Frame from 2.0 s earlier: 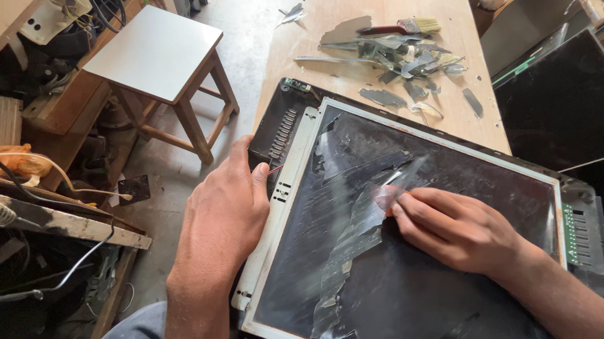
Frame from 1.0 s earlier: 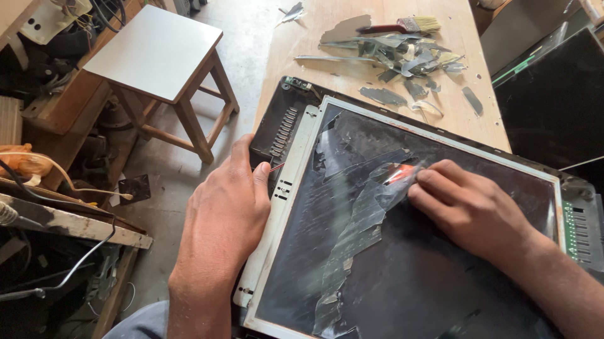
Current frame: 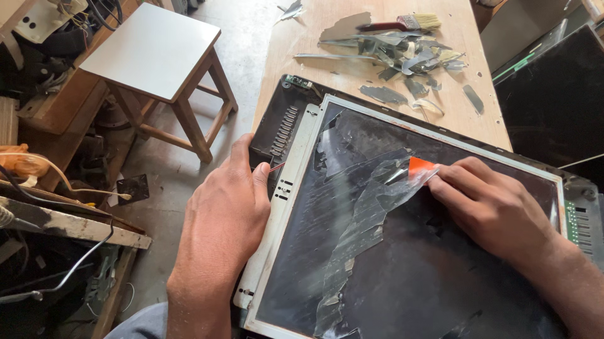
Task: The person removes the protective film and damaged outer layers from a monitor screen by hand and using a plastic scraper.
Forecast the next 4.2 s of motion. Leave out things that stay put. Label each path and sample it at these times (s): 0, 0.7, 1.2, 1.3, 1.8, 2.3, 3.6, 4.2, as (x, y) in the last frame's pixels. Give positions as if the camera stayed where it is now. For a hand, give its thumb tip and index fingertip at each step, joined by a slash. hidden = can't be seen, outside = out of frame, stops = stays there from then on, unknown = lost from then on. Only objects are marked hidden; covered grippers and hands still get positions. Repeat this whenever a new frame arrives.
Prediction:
orange plastic scraper: (422, 169) (408, 171) (392, 180) (401, 172) (389, 181) (406, 170) (398, 178) (432, 162)
left hand: (263, 164)/(246, 137) (264, 164)/(246, 136) (261, 165)/(244, 142) (261, 163)/(246, 139) (261, 165)/(243, 145) (260, 165)/(247, 144) (257, 167)/(243, 151) (260, 170)/(247, 154)
right hand: (446, 201)/(434, 182) (432, 199)/(420, 181) (416, 210)/(404, 193) (419, 203)/(410, 186) (414, 210)/(403, 192) (431, 197)/(414, 179) (423, 208)/(413, 189) (453, 184)/(441, 165)

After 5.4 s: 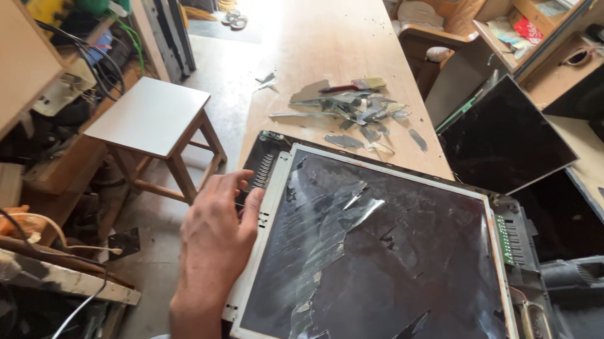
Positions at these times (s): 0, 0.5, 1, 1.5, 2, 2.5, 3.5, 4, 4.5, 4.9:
orange plastic scraper: hidden (378, 175) (412, 185) (430, 177) (409, 190) (401, 225) (369, 229) (360, 210) (365, 200) (358, 222)
left hand: (256, 191)/(246, 177) (307, 213)/(283, 202) (362, 239)/(329, 224) (359, 221)/(343, 211) (368, 240)/(364, 208) (355, 226)/(342, 207) (276, 200)/(257, 183) (279, 200)/(261, 182) (311, 217)/(285, 190) (305, 213)/(281, 185)
right hand: (405, 126)/(408, 114) (387, 172)/(382, 156) (423, 186)/(429, 175) (444, 176)/(450, 166) (434, 196)/(424, 184) (410, 230)/(399, 211) (390, 249)/(368, 227) (382, 238)/(361, 215) (385, 219)/(373, 194) (376, 231)/(368, 216)

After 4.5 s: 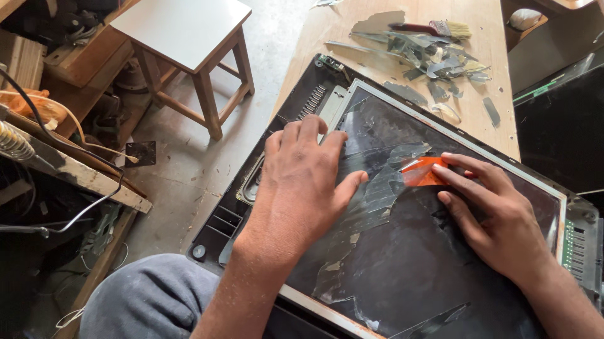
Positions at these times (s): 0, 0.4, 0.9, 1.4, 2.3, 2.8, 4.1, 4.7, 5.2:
orange plastic scraper: (425, 172) (410, 195) (416, 191) (419, 201) (408, 210) (420, 189) (424, 169) (424, 168) (430, 179)
torn translucent screen film: (383, 191) (386, 194) (391, 196) (395, 204) (393, 200) (394, 196) (386, 193) stops
left hand: (365, 177)/(340, 140) (360, 170)/(338, 133) (343, 151)/(324, 120) (335, 148)/(312, 120) (335, 153)/(313, 123) (335, 150)/(314, 121) (337, 156)/(315, 122) (333, 158)/(313, 127) (334, 163)/(314, 129)
right hand: (443, 198)/(436, 168) (429, 209)/(426, 191) (448, 195)/(442, 182) (438, 191)/(436, 184) (415, 192)/(410, 195) (424, 174)/(422, 175) (439, 157)/(440, 157) (437, 155)/(438, 154) (445, 164)/(446, 163)

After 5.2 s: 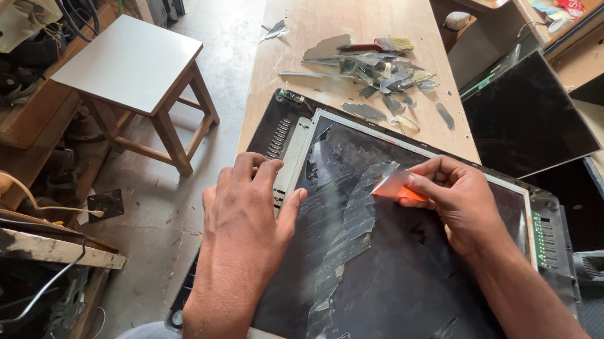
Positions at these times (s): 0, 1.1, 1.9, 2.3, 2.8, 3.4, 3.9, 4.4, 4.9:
orange plastic scraper: (399, 190) (412, 162) (396, 181) (398, 178) (404, 168) (396, 190) (394, 193) (384, 179) (381, 184)
torn translucent screen film: (361, 207) (365, 200) (366, 198) (365, 195) (365, 181) (369, 204) (372, 205) (365, 206) (364, 208)
left hand: (303, 196)/(278, 163) (304, 193)/(280, 161) (383, 233)/(342, 167) (368, 219)/(345, 192) (357, 205)/(343, 210) (230, 164)/(213, 154) (274, 177)/(248, 153) (276, 182)/(250, 159) (277, 182)/(250, 158)
right hand: (410, 175)/(412, 173) (423, 153)/(427, 154) (414, 167)/(410, 161) (420, 163)/(415, 158) (419, 170)/(429, 153) (409, 192)/(407, 172) (405, 191)/(403, 181) (396, 182)/(397, 165) (391, 184)/(389, 168)

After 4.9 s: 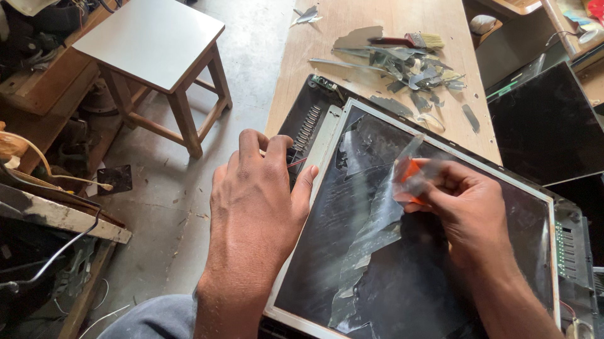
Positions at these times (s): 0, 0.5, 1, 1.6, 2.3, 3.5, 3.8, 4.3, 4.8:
orange plastic scraper: (409, 182) (425, 228) (429, 208) (396, 224) (409, 165) (404, 203) (403, 167) (404, 179) (405, 193)
torn translucent screen film: (389, 205) (393, 207) (404, 188) (407, 180) stops
left hand: (313, 169)/(284, 142) (312, 174)/(285, 147) (405, 248)/(368, 207) (386, 229)/(373, 228) stops
right hand: (420, 183)/(418, 167) (434, 230)/(436, 202) (434, 218)/(432, 201) (427, 235)/(406, 212) (439, 196)/(429, 177) (418, 211)/(410, 193) (434, 194)/(425, 177) (428, 202)/(418, 184) (423, 212)/(411, 195)

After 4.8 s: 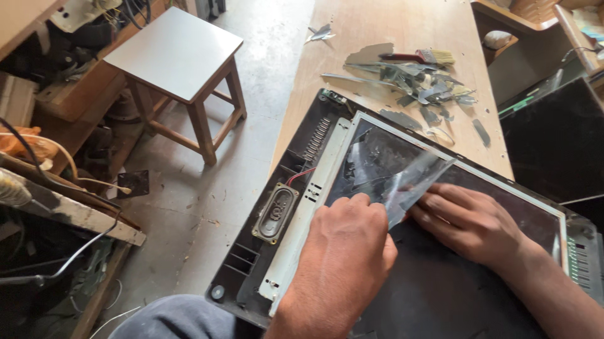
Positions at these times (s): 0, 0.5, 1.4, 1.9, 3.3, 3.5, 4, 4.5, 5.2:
orange plastic scraper: (407, 201) (408, 216) (401, 182) (416, 194) (405, 178) (420, 193) (400, 172) (412, 186) (409, 175)
torn translucent screen film: (411, 186) (408, 188) (407, 186) (415, 199) (411, 192) (415, 185) (412, 189) (411, 188) (400, 200)
left hand: (383, 233)/(372, 236) (382, 234)/(369, 238) (382, 241)/(370, 239) (372, 256)/(359, 250) (382, 252)/(367, 242) (383, 247)/(368, 240) (384, 244)/(369, 240) (385, 244)/(369, 242) (404, 244)/(370, 225)
right hand: (425, 220)/(412, 204) (429, 218)/(417, 200) (426, 208)/(418, 196) (450, 231)/(440, 214) (430, 210)/(428, 195) (437, 230)/(430, 219) (420, 201)/(413, 180) (430, 216)/(425, 204) (420, 197)/(418, 173)

